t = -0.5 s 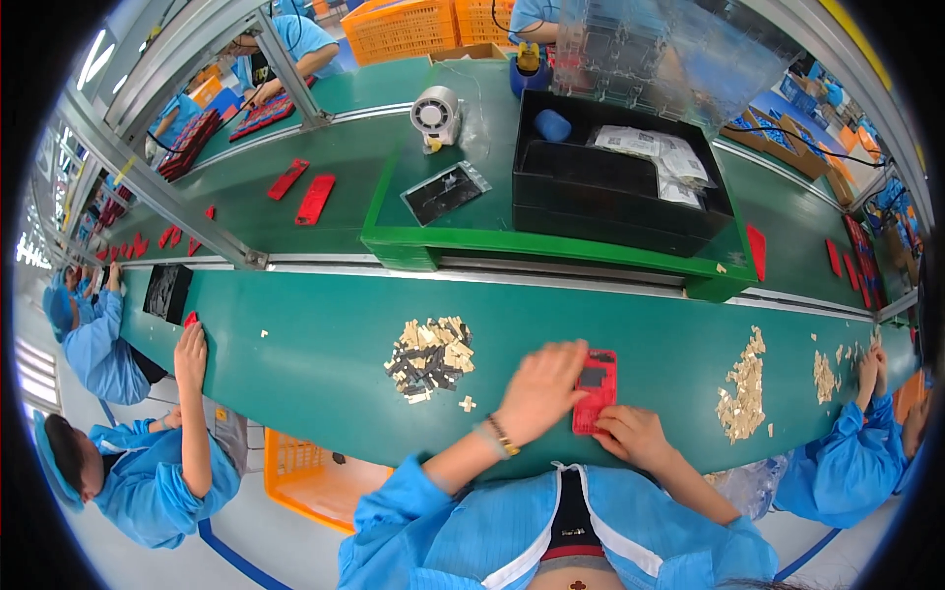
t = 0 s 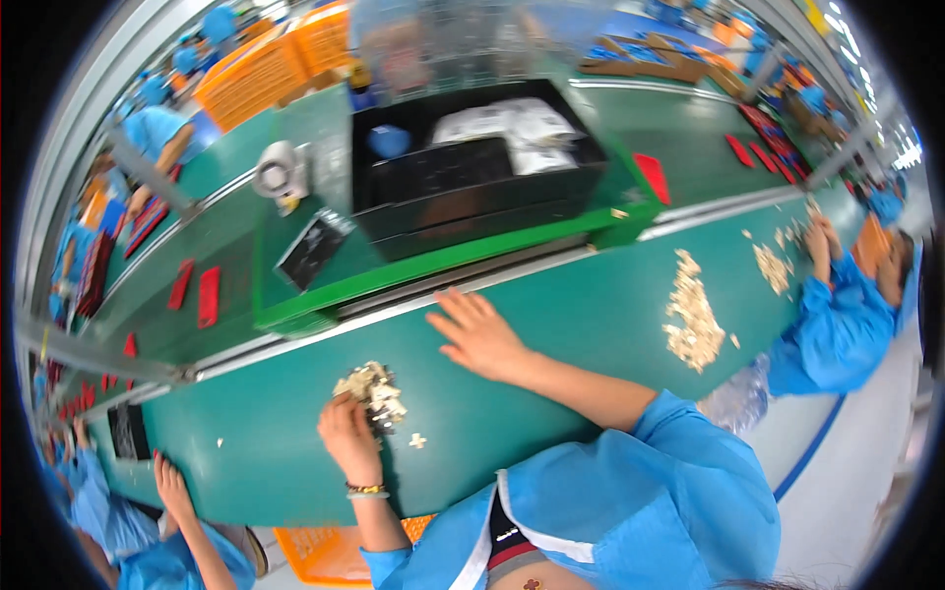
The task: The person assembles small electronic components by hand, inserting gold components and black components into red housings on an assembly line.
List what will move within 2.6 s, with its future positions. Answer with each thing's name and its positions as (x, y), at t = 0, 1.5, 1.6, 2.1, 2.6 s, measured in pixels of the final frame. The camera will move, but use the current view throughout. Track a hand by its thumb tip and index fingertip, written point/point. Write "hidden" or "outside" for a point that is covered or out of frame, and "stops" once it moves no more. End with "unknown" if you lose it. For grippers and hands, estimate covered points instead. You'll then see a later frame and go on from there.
left hand: (359, 409)/(354, 404) (444, 379)/(443, 371) (405, 387)/(402, 372) (480, 356)/(478, 351) (482, 361)/(485, 353)
right hand: (445, 350)/(434, 314) (496, 350)/(490, 347) (505, 346)/(498, 345) (493, 337)/(485, 322) (494, 358)/(491, 347)

